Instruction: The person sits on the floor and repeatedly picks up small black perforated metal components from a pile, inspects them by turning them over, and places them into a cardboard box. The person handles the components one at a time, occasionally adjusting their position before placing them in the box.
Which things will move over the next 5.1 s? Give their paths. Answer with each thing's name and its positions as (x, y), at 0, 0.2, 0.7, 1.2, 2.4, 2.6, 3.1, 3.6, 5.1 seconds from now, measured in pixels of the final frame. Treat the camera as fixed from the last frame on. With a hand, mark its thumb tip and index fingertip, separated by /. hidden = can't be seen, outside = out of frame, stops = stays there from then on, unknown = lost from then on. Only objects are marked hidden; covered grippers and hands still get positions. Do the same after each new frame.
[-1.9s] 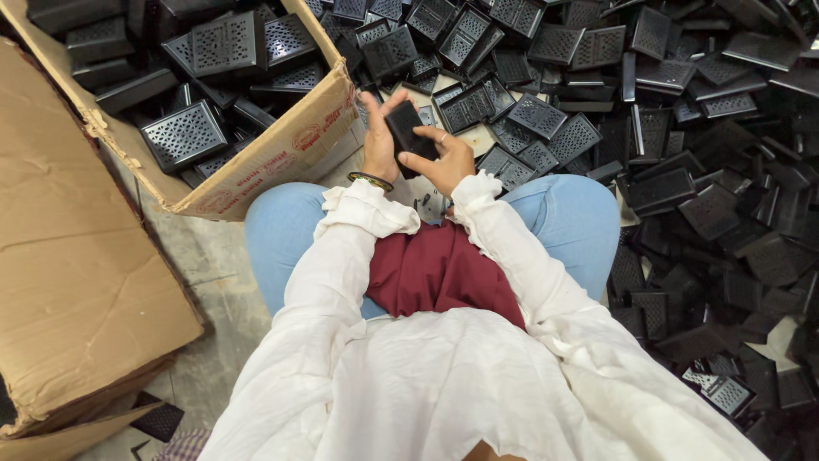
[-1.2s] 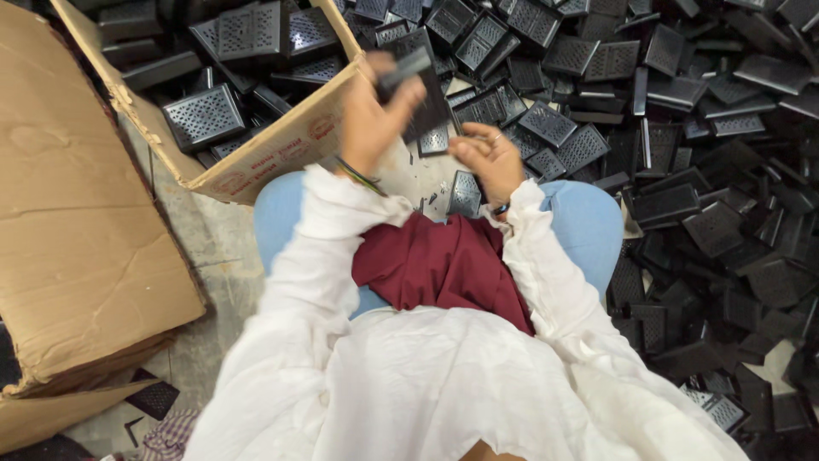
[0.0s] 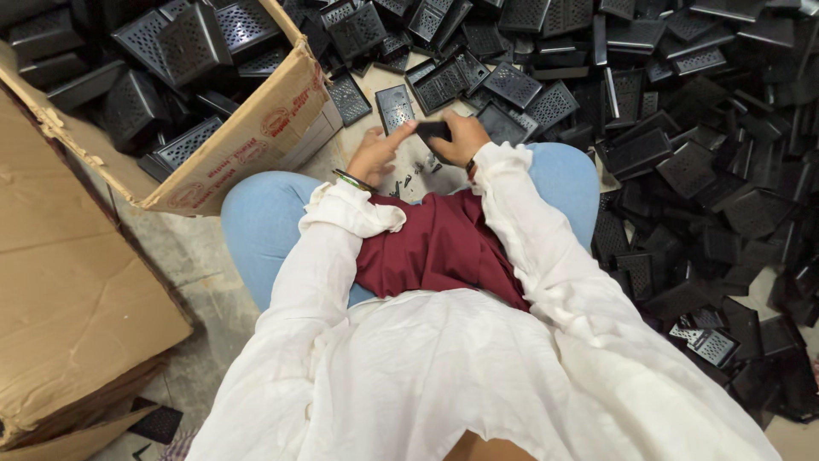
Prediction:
black case tray: (435, 131) (401, 158) hidden hidden hidden hidden hidden (331, 146) (391, 126)
flat black perforated plate: (444, 85) (444, 85) (441, 86) (400, 108) (360, 96) (172, 240) (185, 322) (197, 395) (197, 395)
black perforated cover: hidden hidden hidden hidden hidden hidden hidden (464, 65) (395, 124)
left hand: (411, 125)/(394, 129) (388, 100)/(381, 98) (369, 101)/(363, 100) (396, 107)/(375, 100) (362, 112)/(350, 104) (184, 250)/(159, 241) (204, 370)/(195, 369) (351, 146)/(348, 138) (339, 84)/(389, 80)
right hand: (428, 148)/(436, 132) (405, 168)/(399, 141) (443, 96)/(441, 87) (403, 134)/(408, 124) (433, 152)/(445, 118) (498, 117)/(509, 95) (485, 61)/(477, 49) (474, 72)/(480, 47) (391, 144)/(396, 112)

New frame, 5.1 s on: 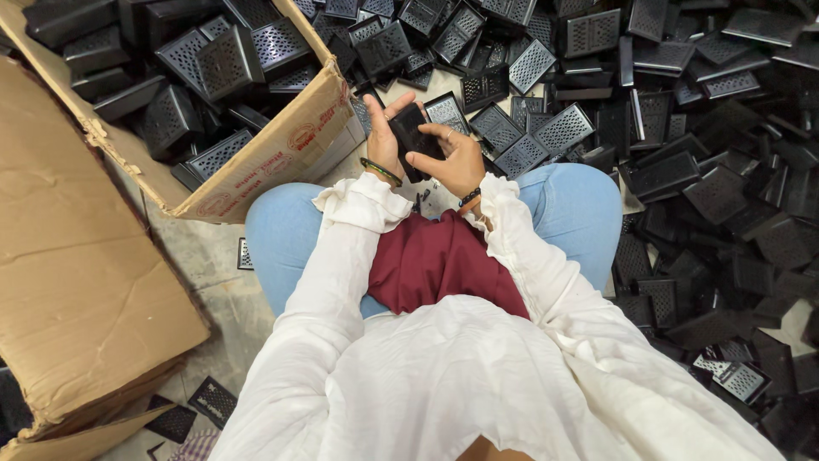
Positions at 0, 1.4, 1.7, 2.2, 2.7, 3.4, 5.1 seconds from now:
black case tray: hidden hidden (420, 163) (406, 127) (388, 142) (402, 146) hidden
black perforated cover: hidden hidden hidden hidden (532, 67) (437, 109) hidden
left hand: (364, 99)/(413, 95) (300, 39)/(250, 13) (395, 124)/(386, 116) (386, 109)/(407, 102) (386, 121)/(380, 106) (358, 108)/(394, 108) (242, 9)/(281, 27)
right hand: (411, 158)/(418, 128) (426, 144)/(437, 133) (406, 147)/(416, 114) (437, 124)/(411, 138) (517, 41)/(556, 36) (444, 119)/(450, 94) (416, 143)/(406, 136)

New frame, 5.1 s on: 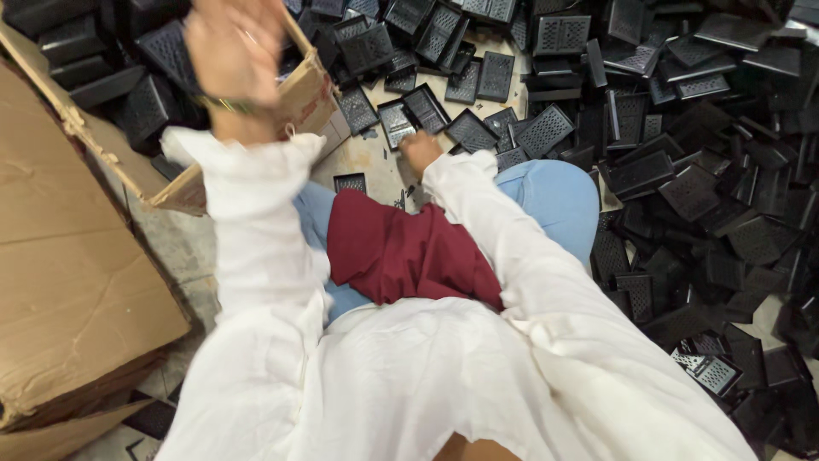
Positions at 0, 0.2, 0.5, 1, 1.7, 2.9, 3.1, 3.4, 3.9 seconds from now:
shiny black perforated tray: (397, 123) (402, 133) (382, 144) (380, 139) (397, 166) (398, 140) (387, 133) (401, 113) hidden
black perforated cover: hidden hidden hidden (514, 122) (441, 144) (395, 135) (386, 129) (398, 111) hidden
left hand: (224, 2)/(263, 20) (342, 91)/(359, 107) (376, 110)/(386, 124) (371, 111)/(373, 104) (410, 123)/(413, 132) (398, 112)/(398, 98) (379, 103)/(384, 88) (400, 119)/(402, 117) outside/(253, 4)
right hand: (402, 141)/(392, 133) (405, 151)/(399, 147) (392, 165)/(389, 156) (501, 133)/(510, 103) (443, 115)/(441, 99) (393, 154)/(401, 123) (411, 145)/(413, 126) (427, 136)/(427, 125) (437, 112)/(439, 106)

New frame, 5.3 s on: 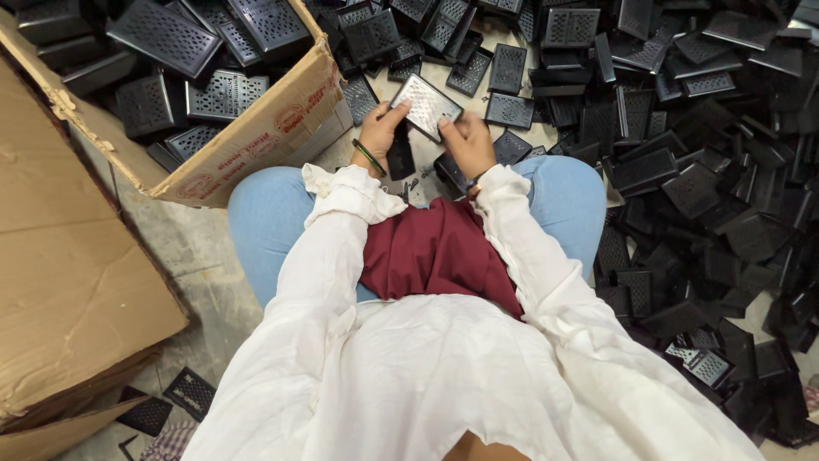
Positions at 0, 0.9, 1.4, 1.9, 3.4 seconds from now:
shiny black perforated tray: (399, 154) (406, 124) (411, 97) hidden hidden
black perforated cover: (425, 108) (405, 118) (411, 93) hidden (104, 86)
black perforated tray: hidden hidden hidden (348, 175) (382, 125)
left hand: (407, 101)/(407, 110) (411, 106)/(403, 83) (415, 108)/(408, 99) outside (331, 82)/(380, 78)
right hand: (441, 116)/(454, 101) (400, 149)/(413, 113) (441, 117)/(438, 106) (350, 180)/(338, 174) (476, 100)/(498, 75)

